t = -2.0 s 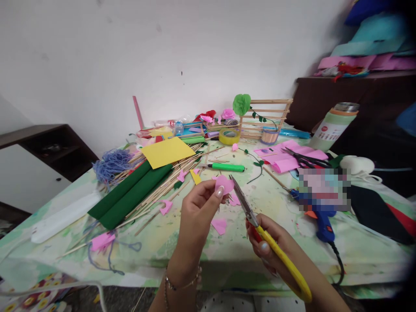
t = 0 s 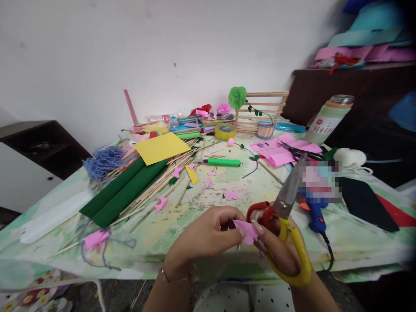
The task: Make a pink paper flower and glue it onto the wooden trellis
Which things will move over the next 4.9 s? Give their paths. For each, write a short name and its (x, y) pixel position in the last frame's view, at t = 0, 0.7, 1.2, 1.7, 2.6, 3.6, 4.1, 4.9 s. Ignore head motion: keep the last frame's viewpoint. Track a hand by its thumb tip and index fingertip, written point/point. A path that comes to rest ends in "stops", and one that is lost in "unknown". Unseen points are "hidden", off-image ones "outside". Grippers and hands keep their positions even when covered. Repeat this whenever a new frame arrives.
scissors with red and yellow handles: (281, 218) (282, 220) (243, 229) (244, 227) (245, 223) (247, 221) (248, 221) (249, 224)
pink paper petal: (246, 231) (231, 193) (226, 180) (233, 182) (233, 182) (231, 181) (230, 180) (226, 180)
left hand: (249, 232)/(248, 236) (239, 192)/(235, 195) (229, 180)/(226, 179) (235, 184)/(231, 183) (236, 182)/(232, 181) (232, 183)/(230, 180) (231, 183)/(231, 182) (222, 182)/(219, 175)
right hand: (253, 222)/(258, 218) (261, 220)/(258, 216) (233, 244)/(227, 234) (235, 230)/(227, 226) (235, 226)/(230, 226) (236, 224)/(235, 226) (239, 224)/(238, 228) (239, 230)/(244, 234)

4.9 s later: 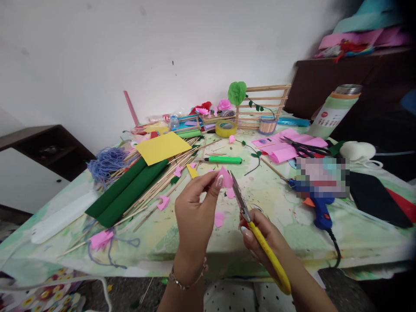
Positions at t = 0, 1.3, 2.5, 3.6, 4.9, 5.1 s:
scissors with red and yellow handles: (250, 223) (251, 221) (215, 197) (205, 183) stops
pink paper flower with leafy green stem: (231, 139) (231, 139) (231, 139) (230, 136) (197, 76) (198, 73)
pink paper petal: (225, 179) (224, 179) (184, 174) (208, 105) (187, 86) (192, 85)
left hand: (221, 180)/(218, 174) (219, 181)/(219, 175) (188, 179)/(180, 175) (208, 103)/(199, 108) (195, 88)/(193, 98) (201, 87)/(198, 94)
right hand: (240, 229)/(246, 233) (242, 229)/(250, 232) (228, 205)/(223, 194) (234, 140)/(237, 137) (202, 102)/(207, 116) (203, 98)/(204, 111)

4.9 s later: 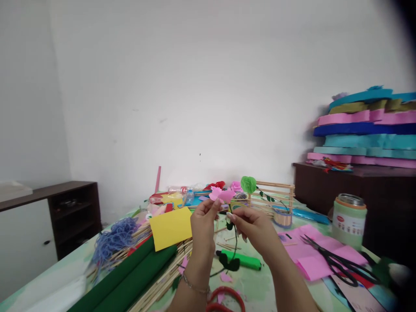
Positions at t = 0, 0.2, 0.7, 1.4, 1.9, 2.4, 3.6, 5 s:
pink paper flower with leafy green stem: (226, 197) (227, 195) (247, 201) (251, 209) (250, 200) (236, 202) (231, 214) (245, 244)
pink paper petal: (216, 194) (220, 197) (220, 197) (237, 209) (235, 209) (237, 212) (259, 203) (250, 221)
left hand: (222, 199)/(218, 200) (227, 202)/(224, 202) (226, 204)/(222, 204) (241, 219)/(242, 211) (239, 217)/(237, 214) (236, 216)/(237, 211) (228, 215)/(222, 202) (234, 223)/(246, 235)
right hand: (228, 214)/(229, 220) (228, 210)/(227, 215) (239, 212)/(240, 215) (240, 213)/(240, 221) (236, 215)/(234, 220) (233, 229)/(231, 220) (260, 202)/(259, 206) (259, 226)/(256, 215)

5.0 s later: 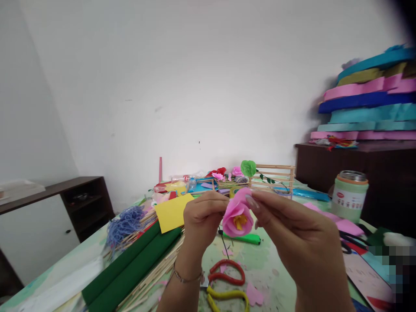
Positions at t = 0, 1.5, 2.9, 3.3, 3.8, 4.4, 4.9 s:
scissors with red and yellow handles: (221, 285) (221, 285) (221, 285) (214, 289) (250, 229) (258, 239) (257, 240)
pink paper flower with leafy green stem: (238, 221) (242, 205) hidden (248, 243) stops
pink paper petal: (242, 199) (245, 191) (214, 190) (221, 193) (214, 190) (240, 205) (248, 207)
left hand: (227, 203)/(238, 213) (227, 205)/(241, 199) (216, 184)/(217, 186) (223, 187)/(222, 188) (215, 184)/(214, 185) (243, 199)/(239, 203) (249, 202)/(246, 205)
right hand: (251, 204)/(248, 193) (254, 192)/(246, 188) (222, 241)/(217, 228) (237, 307)/(229, 287) (263, 253)/(260, 247) (242, 239)/(237, 234) (241, 241)/(237, 233)

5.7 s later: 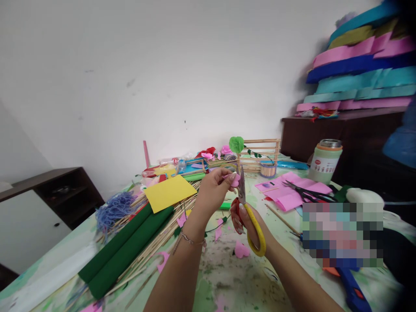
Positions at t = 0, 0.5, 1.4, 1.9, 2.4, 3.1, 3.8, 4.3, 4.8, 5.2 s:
scissors with red and yellow handles: (243, 205) (242, 207) (247, 201) (251, 203) (247, 207) (258, 212) stops
pink paper flower with leafy green stem: (236, 211) (236, 211) (236, 211) (236, 211) (236, 211) (236, 211) (238, 210) (240, 210) (231, 182) (228, 191)
pink paper petal: (235, 180) (230, 182) (202, 171) (185, 174) (182, 174) (197, 177) (255, 243) stops
pink heart-shaped paper petal: (242, 250) (242, 250) (242, 250) (242, 250) (242, 250) (241, 251) (254, 214) (254, 217) (257, 210) (271, 175)
left hand: (237, 175)/(235, 178) (234, 175)/(231, 179) (205, 166)/(203, 168) (192, 168)/(191, 165) (188, 169)/(188, 165) (198, 173)/(200, 169) (246, 207)/(245, 208) (240, 212)/(236, 209) (221, 181)/(227, 178) (218, 182)/(227, 185)
right hand: (237, 205)/(233, 213) (234, 207)/(233, 213) (247, 208)/(249, 208) (250, 207)/(253, 203) (245, 216)/(245, 212) (245, 257)/(244, 259) (254, 217)/(254, 221) (255, 220)/(257, 225) (258, 216)/(260, 220) (276, 187)/(280, 191)

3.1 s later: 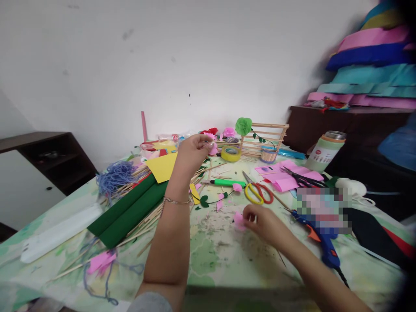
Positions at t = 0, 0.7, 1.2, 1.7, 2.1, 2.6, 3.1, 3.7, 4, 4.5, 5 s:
pink paper flower with leafy green stem: (237, 187) (239, 187) (240, 186) (246, 156) (248, 162) (267, 187) (266, 173) (267, 166) (270, 169) (270, 167) (285, 180)
pink paper petal: (213, 148) (256, 213) stops
pink heart-shaped paper petal: (239, 219) (255, 190) (254, 193) (259, 187) (289, 152) (276, 165) (273, 162) (272, 156) (273, 160) (272, 149) (270, 150)
left hand: (212, 145)/(213, 142) (250, 184)/(248, 185) (241, 188)/(238, 185) (237, 154)/(244, 151) (239, 152)/(250, 155) (269, 169)/(279, 172) (262, 158)/(267, 164) (256, 156)/(274, 152) (259, 158)/(283, 153) (260, 158)/(283, 153) (263, 161)/(301, 130)
right hand: (244, 223)/(244, 225) (258, 192)/(256, 196) (257, 195)/(257, 199) (264, 190)/(263, 194) (303, 158)/(305, 163) (298, 155)/(303, 162) (298, 165)/(312, 167) (295, 155)/(301, 160) (292, 153)/(300, 160) (290, 143)/(295, 143) (294, 145)/(291, 139)

